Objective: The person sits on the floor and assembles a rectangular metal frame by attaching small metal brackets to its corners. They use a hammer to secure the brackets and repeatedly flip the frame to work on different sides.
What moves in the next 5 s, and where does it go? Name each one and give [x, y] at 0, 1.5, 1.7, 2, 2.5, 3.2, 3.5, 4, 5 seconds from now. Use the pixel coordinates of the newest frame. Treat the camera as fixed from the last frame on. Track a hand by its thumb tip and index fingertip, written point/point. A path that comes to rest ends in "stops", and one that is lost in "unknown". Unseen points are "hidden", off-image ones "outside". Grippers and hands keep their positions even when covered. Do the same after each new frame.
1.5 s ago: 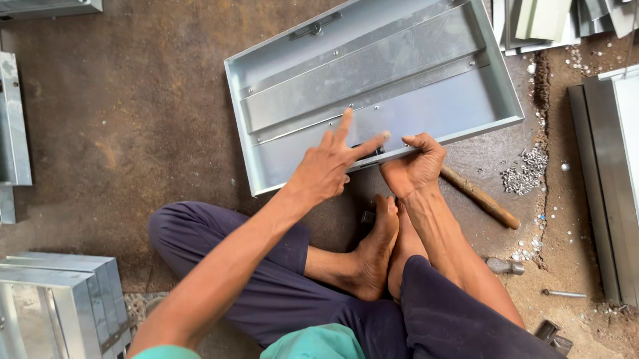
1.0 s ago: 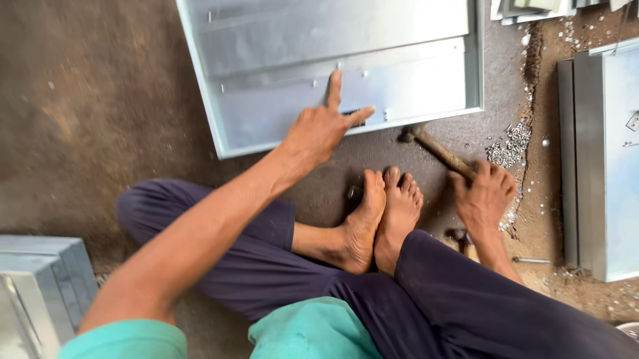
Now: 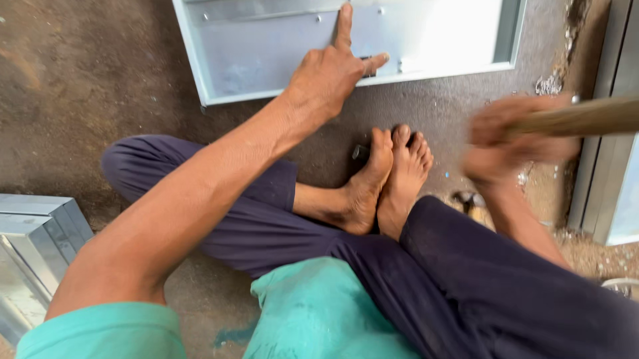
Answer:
rectangular sheet-metal frame: [349, 25] hidden outside outside outside outside [461, 3] [435, 16] [430, 48]
wooden-handled hammer: [584, 118] [525, 141] [525, 141] [525, 141] [525, 141] [525, 141] [525, 141] [469, 190] [471, 103]
right hand: [444, 112]/[442, 133] [389, 2]/[382, 2] outside outside outside [412, 96]/[415, 83] [424, 97]/[418, 80] [464, 220]/[478, 213] [452, 142]/[444, 155]

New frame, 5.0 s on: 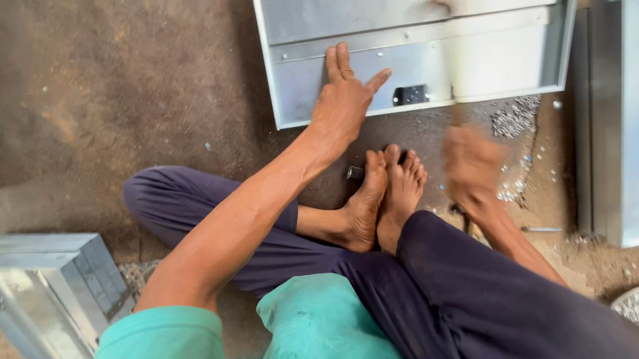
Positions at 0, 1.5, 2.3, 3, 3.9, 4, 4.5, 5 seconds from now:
wooden-handled hammer: [457, 90] [509, 185] stops
small metal bracket: [354, 173] [354, 173] [375, 136] [396, 131] stops
left hand: [338, 96]/[392, 55] [351, 134]/[356, 119] [380, 131]/[380, 123] [401, 138]/[401, 121] [406, 140]/[403, 117] [407, 139]/[404, 116] [405, 136]/[400, 116] [404, 141]/[399, 121]
right hand: [444, 130]/[438, 143] [529, 97]/[529, 94] [416, 144]/[416, 138] [414, 142]/[413, 138] [415, 138]/[416, 132] [414, 139]/[415, 131] [411, 136]/[411, 126] [407, 136]/[405, 128]

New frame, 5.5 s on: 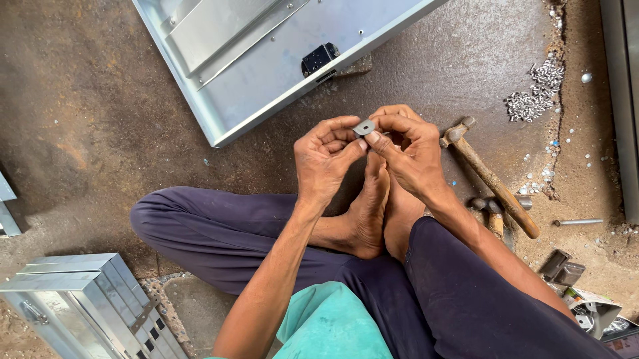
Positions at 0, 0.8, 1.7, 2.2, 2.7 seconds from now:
small metal bracket: [364, 128] [288, 113] [364, 93] [385, 92] [376, 87]
left hand: [364, 141]/[358, 119] [296, 121]/[287, 116] [357, 92]/[358, 94] [362, 100]/[373, 83] [297, 72]/[273, 47]
right hand: [368, 135]/[367, 127] [367, 102]/[380, 90] [407, 104]/[415, 83] [503, 135]/[504, 126] [492, 13]/outside

